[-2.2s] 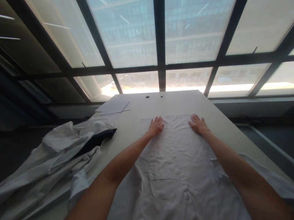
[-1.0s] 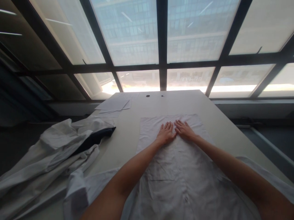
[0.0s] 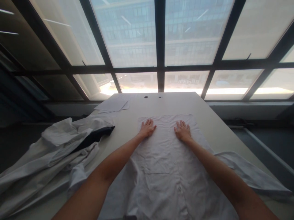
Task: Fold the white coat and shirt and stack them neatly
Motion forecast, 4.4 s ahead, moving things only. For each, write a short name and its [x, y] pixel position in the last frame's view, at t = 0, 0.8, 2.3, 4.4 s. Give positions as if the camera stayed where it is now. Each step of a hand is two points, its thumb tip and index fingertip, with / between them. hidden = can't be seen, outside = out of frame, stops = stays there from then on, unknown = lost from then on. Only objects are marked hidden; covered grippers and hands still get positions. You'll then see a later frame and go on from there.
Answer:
white button-up shirt: [171, 164] [172, 168] [173, 175] [170, 178]
left hand: [156, 126]/[154, 121] [169, 142]/[167, 133] [167, 141]/[167, 135] [146, 132]/[148, 125]

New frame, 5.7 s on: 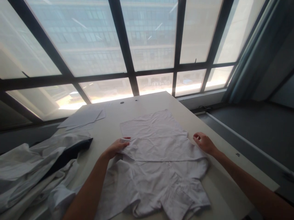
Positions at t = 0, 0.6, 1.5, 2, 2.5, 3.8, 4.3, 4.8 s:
white button-up shirt: [158, 160] [157, 160] [159, 158] [160, 156] [160, 156] [162, 154] [163, 154] [165, 159]
left hand: [131, 143]/[131, 138] [131, 135]/[129, 130] [135, 134]/[134, 130] [134, 133]/[132, 130] [133, 130]/[132, 127] [189, 129]/[187, 131] [192, 132]/[192, 128] unknown
right hand: [194, 137]/[194, 138] [205, 158]/[201, 151] [198, 137]/[193, 135] [187, 127]/[185, 128] [200, 148]/[198, 142] [208, 156]/[206, 157] [214, 157]/[210, 155] [184, 138]/[184, 131]

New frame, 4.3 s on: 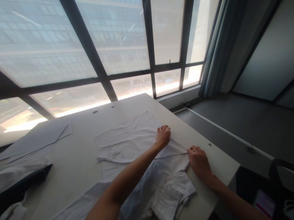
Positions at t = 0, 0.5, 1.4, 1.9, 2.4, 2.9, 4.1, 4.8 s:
right hand: [192, 153]/[188, 152] [163, 141]/[164, 133] [166, 143]/[168, 135] [168, 132]/[167, 129] [169, 130]/[169, 127] [162, 138]/[164, 131] [158, 128]/[161, 121] [157, 137]/[159, 130]

